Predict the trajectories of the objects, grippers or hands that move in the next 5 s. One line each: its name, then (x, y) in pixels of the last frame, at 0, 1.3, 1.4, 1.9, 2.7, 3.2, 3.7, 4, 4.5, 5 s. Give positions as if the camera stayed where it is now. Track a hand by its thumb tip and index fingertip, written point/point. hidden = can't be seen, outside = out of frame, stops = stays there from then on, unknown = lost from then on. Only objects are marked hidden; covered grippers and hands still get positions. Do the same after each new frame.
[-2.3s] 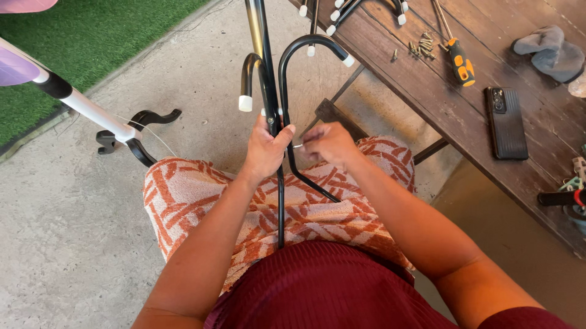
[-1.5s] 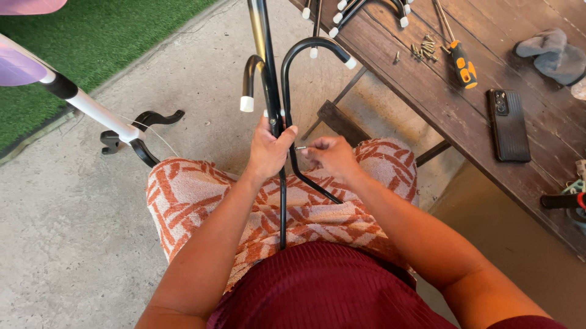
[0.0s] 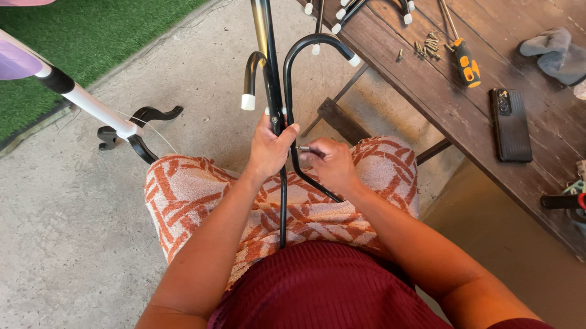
black metal pole: (269, 62) (276, 57) (275, 57) (278, 50) (256, 50) (232, 27) (192, 19) (186, 33) (179, 42) outside
long black hook with white tips: (289, 110) (295, 110) (294, 110) (298, 107) (278, 94) (260, 56) (243, 55) (240, 61) (226, 63) (244, 29)
long black hook with white tips: (276, 123) (281, 122) (280, 122) (283, 119) (262, 101) (247, 77) (235, 89) (236, 96) (214, 87) (220, 54)
small metal screw: (301, 148) hidden hidden (311, 142) hidden hidden hidden hidden hidden hidden
left hand: (296, 125)/(287, 123) (300, 125)/(292, 123) (301, 126)/(292, 124) (303, 125)/(295, 120) (286, 108)/(276, 102) (272, 76)/(261, 73) (266, 86)/(255, 88) (266, 92)/(254, 92) (244, 88)/(236, 86) (257, 58)/(245, 49)
right hand: (301, 154)/(304, 150) (303, 156)/(307, 141) (303, 146)/(309, 151) (316, 149)/(319, 142) (321, 119)/(321, 118) (315, 134)/(320, 135) (315, 133)/(320, 134) (313, 137)/(315, 139) (270, 143)/(272, 141) (383, 26)/(386, 22)

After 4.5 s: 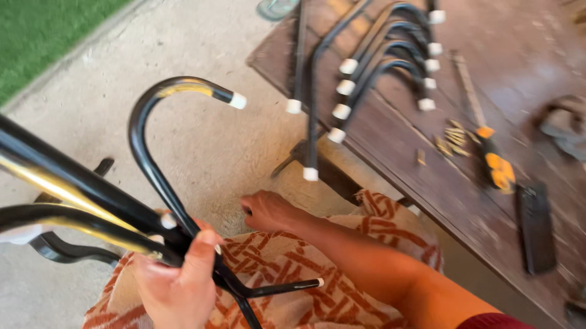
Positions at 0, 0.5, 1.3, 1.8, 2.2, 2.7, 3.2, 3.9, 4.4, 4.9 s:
black metal pole: (64, 183) outside (174, 57) (219, 117) (178, 51) (24, 34) (158, 104) (358, 289) (352, 304) (351, 306)
long black hook with white tips: (169, 196) (195, 230) (326, 208) (360, 261) (429, 74) outside (356, 4) hidden hidden hidden
long black hook with white tips: (151, 249) (148, 282) (259, 199) (280, 230) (261, 231) (217, 267) (231, 256) outside outside outside
left hand: (207, 232)/(192, 225) (228, 266)/(201, 242) (335, 214)/(306, 180) (352, 228)/(329, 190) (311, 223)/(295, 201) (266, 260)/(252, 242) (196, 250)/(240, 214) outside outside outside
right hand: (249, 218)/(251, 211) (422, 98)/(427, 93) outside/(339, 301) outside/(327, 319) (391, 87)/(394, 109) outside (393, 99)/(377, 60) outside outside outside

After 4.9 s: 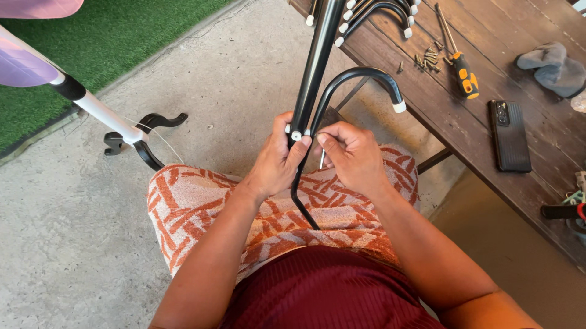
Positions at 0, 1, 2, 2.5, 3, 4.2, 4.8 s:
black metal pole: (315, 66) (262, 76) (269, 76) (265, 77) (267, 80) stops
long black hook with white tips: (311, 135) (279, 148) stops
small silver hex key: (323, 155) (292, 153) (292, 149) (290, 152) (294, 141) (294, 157) (294, 154)
left hand: (307, 138)/(299, 116) (292, 97)/(285, 101) (293, 98)/(289, 104) (290, 99)/(285, 109) (294, 108)/(285, 110) stops
right hand: (321, 138)/(318, 140) (293, 172)/(287, 169) (292, 155)/(294, 155) (290, 166)/(296, 148) (299, 127)/(294, 121) (291, 166)/(295, 162) (310, 154)/(295, 171)

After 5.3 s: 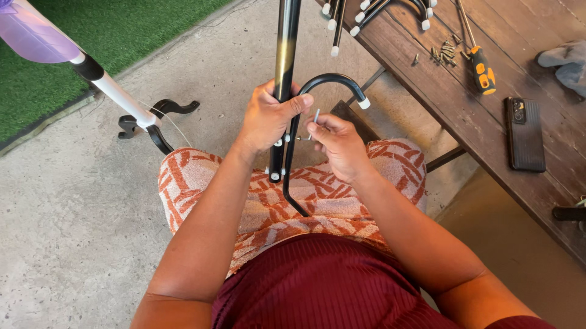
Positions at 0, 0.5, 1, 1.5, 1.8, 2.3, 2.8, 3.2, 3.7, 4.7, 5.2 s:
black metal pole: (285, 66) (286, 66) (291, 65) (293, 66) (293, 64) (317, 44) (297, 38) (280, 46) (280, 57) (290, 60) (294, 60)
long black hook with white tips: (292, 139) (293, 138) (295, 138) (298, 139) (298, 136) (310, 122) (304, 110) (299, 108) (301, 116) (307, 119) (309, 119)
small silver hex key: (314, 123) (334, 131) hidden hidden hidden hidden hidden hidden (324, 145) (318, 138) (317, 155)
left hand: (309, 97)/(300, 97) (311, 96)/(301, 97) (315, 96)/(305, 97) (318, 96)/(308, 97) (317, 95)/(308, 96) (338, 79)/(327, 79) (325, 62)/(315, 66) (311, 52)/(300, 59) (312, 73)/(296, 66) (313, 78)/(310, 82) (317, 80)/(312, 84)
right hand: (310, 126)/(305, 125) (327, 134)/(327, 134) (300, 141)/(302, 137) (306, 133)/(303, 152) (312, 136)/(313, 138) (416, 56)/(424, 52) (421, 48)/(434, 42) (419, 92)/(406, 86) (322, 142)/(320, 146) (316, 143)/(314, 143) (311, 152)/(316, 153)

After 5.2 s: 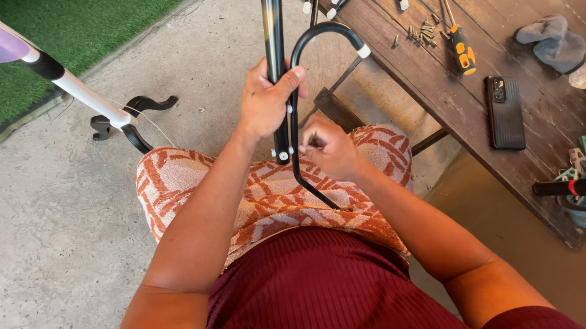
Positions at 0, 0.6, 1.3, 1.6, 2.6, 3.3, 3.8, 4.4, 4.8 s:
black metal pole: (275, 50) (263, 47) (273, 49) (276, 49) (275, 38) (275, 37) (280, 39) stops
left hand: (300, 70)/(296, 74) (290, 70)/(288, 74) (299, 73)/(296, 76) (303, 74)/(300, 77) (301, 58)/(296, 55) (301, 59)/(296, 58) (306, 69)/(301, 67) (302, 60)/(299, 57) (302, 60)/(299, 58)
right hand: (298, 145)/(304, 145) (298, 159)/(299, 153) (305, 164)/(307, 160) (306, 143)/(302, 134) (303, 145)/(301, 127) (304, 150)/(302, 141) (313, 138)/(310, 141) (304, 140)/(310, 151) (307, 143)/(310, 149)

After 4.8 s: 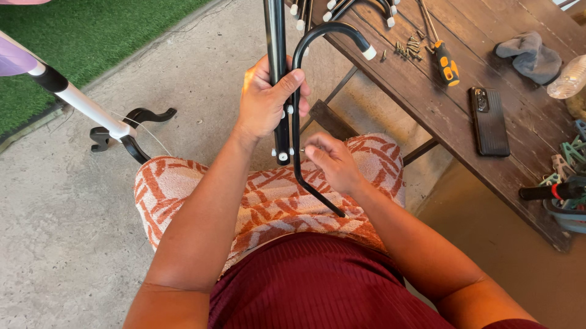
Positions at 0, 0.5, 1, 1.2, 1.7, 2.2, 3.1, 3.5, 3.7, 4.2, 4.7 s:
black metal pole: (277, 53) (279, 53) (276, 45) (273, 41) (270, 28) (263, 20) (295, 15) (282, 24) (284, 32) (271, 56) (301, 65)
long black hook with white tips: (296, 112) (297, 112) (298, 107) (298, 102) (300, 92) (300, 77) outside outside outside outside outside
left hand: (298, 71)/(295, 69) (300, 71)/(297, 68) (298, 66)/(296, 63) (297, 62)/(294, 59) (295, 62)/(292, 63) (291, 40)/(288, 43) (298, 71)/(296, 82) (287, 75)/(290, 88) (282, 79)/(288, 94) (271, 71)/(284, 92) (302, 77)/(309, 101)
right hand: (304, 150)/(306, 156) (305, 145)/(305, 157) (314, 149)/(317, 147) (351, 114)/(352, 116) (406, 42)/(415, 37) (325, 169)/(325, 157) (337, 5)/(355, 5) outside/(348, 2) outside (280, 124)/(287, 123) (304, 133)/(309, 137)

